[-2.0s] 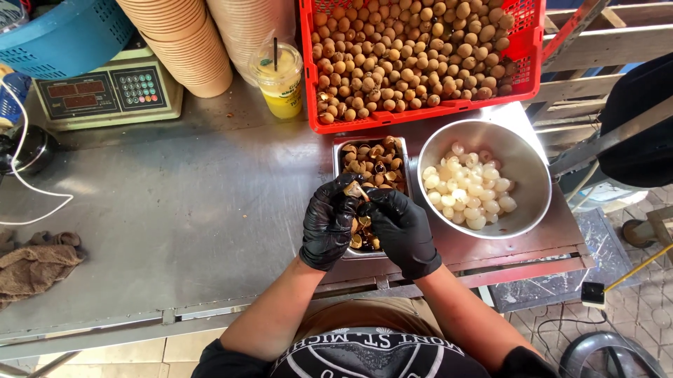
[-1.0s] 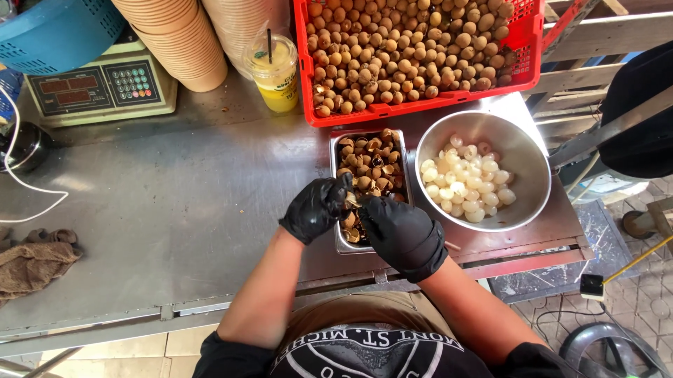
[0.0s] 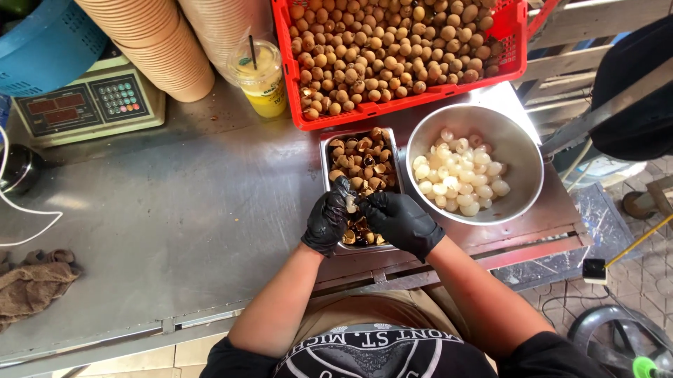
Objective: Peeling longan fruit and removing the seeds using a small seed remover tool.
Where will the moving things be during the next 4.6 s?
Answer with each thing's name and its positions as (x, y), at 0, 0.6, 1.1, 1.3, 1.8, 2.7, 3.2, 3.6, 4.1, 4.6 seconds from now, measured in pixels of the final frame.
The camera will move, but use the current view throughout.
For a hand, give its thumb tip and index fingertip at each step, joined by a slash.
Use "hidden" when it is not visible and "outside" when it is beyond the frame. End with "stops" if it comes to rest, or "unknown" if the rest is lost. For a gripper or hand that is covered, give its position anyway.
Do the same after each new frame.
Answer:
small seed remover tool: (364, 200) (369, 196) (373, 193) (375, 192) (368, 201) (383, 181) (486, 161) (494, 182) (461, 173) (433, 173)
longan fruit: (351, 204) (367, 195) (364, 197) (361, 200) (360, 196) (369, 190) hidden hidden hidden hidden
left hand: (341, 186)/(354, 200) (359, 198)/(366, 178) (357, 194)/(372, 187) (354, 195)/(366, 187) (353, 192)/(355, 187) (353, 208)/(362, 193) (375, 121)/(368, 112) (414, 63)/(418, 56) (405, 48)/(399, 37) (405, 115)/(409, 104)
right hand: (365, 210)/(360, 214) (380, 208)/(382, 205) (379, 201)/(379, 210) (382, 197)/(378, 206) (382, 200)/(375, 210) (375, 197)/(375, 185) (482, 180)/(484, 165) (483, 193)/(488, 172) (451, 191)/(456, 164) (439, 200)/(435, 166)

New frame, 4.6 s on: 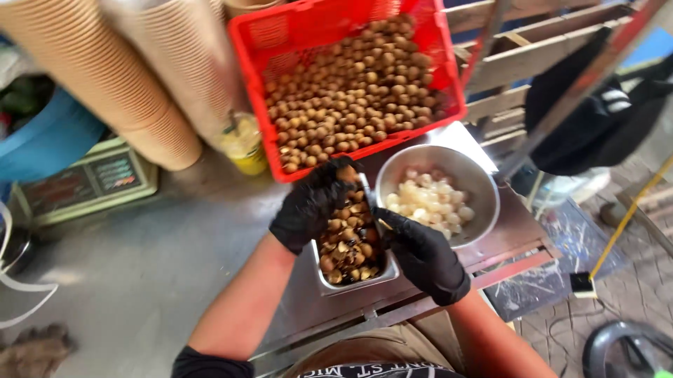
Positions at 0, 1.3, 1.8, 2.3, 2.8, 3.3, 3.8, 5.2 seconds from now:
small seed remover tool: (382, 223) hidden (343, 257) (334, 252) (332, 260) (330, 269) (331, 266) hidden
longan fruit: (346, 174) (337, 263) (321, 249) (319, 249) (322, 258) (324, 263) (325, 259) hidden
left hand: (348, 176)/(351, 165) (332, 269)/(339, 255) (316, 256)/(321, 233) (319, 263)/(314, 239) (321, 262)/(326, 248) (318, 250)/(325, 251) (319, 252)/(322, 245) (332, 238)/(340, 232)
right hand: (393, 246)/(382, 216) (362, 258)/(344, 232) (357, 275)/(352, 262) (345, 267)/(340, 256) (342, 277)/(334, 261) (342, 281)/(340, 275) (343, 274)/(343, 270) (344, 243)/(341, 245)

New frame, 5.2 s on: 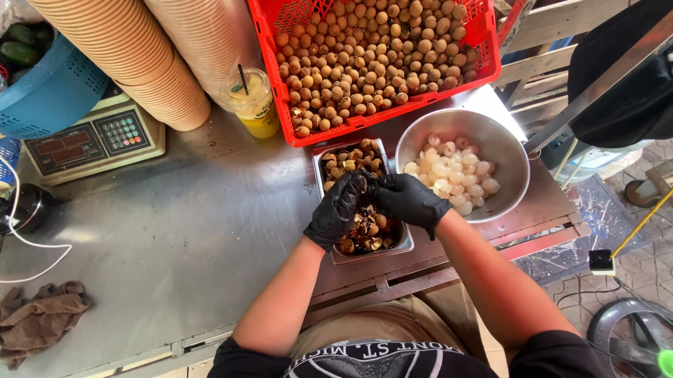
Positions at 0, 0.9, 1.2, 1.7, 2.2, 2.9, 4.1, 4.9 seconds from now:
small seed remover tool: hidden hidden hidden (369, 186) (372, 180) (391, 164) (450, 185) (380, 198)
longan fruit: hidden (356, 183) (360, 187) (358, 189) (356, 185) (372, 176) hidden hidden
left hand: (360, 187)/(367, 183) (358, 187)/(361, 175) (356, 197)/(359, 176) (352, 190)/(357, 181) (356, 190)/(352, 181) (350, 187)/(353, 178) (333, 93)/(338, 91) (323, 174)/(332, 155)
right hand: (372, 193)/(367, 196) (374, 199)/(375, 192) (372, 197)/(375, 193) (373, 191)/(369, 197) (370, 193)/(371, 179) (381, 177)/(380, 169) (438, 192)/(440, 164) (386, 224)/(380, 190)

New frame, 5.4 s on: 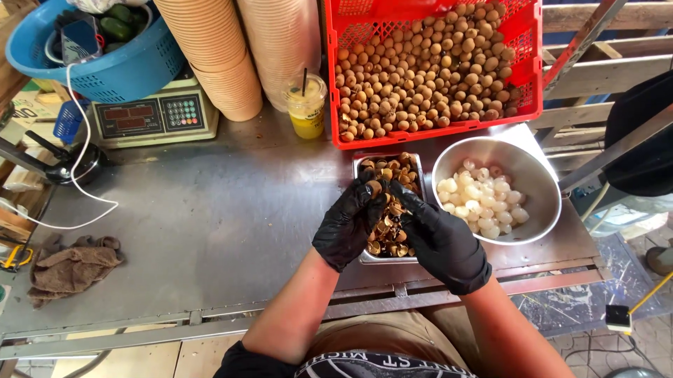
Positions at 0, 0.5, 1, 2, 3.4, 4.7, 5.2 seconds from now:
small seed remover tool: (402, 207) hidden hidden (392, 196) (387, 190) hidden hidden
longan fruit: (373, 188) (376, 193) (378, 191) (380, 195) (380, 184) (380, 192) (385, 205)
left hand: (366, 189)/(370, 171) (365, 192)/(374, 181) (372, 197)/(375, 189) (379, 194)/(382, 189) (379, 192)/(376, 177) (376, 182)/(383, 170) (382, 196)/(389, 192)
right hand: (406, 228)/(398, 189) (399, 224)/(387, 181) (396, 215)/(383, 179) (388, 203)/(385, 186) (400, 204)/(399, 195) (397, 210)/(399, 205) (397, 215)/(392, 206)

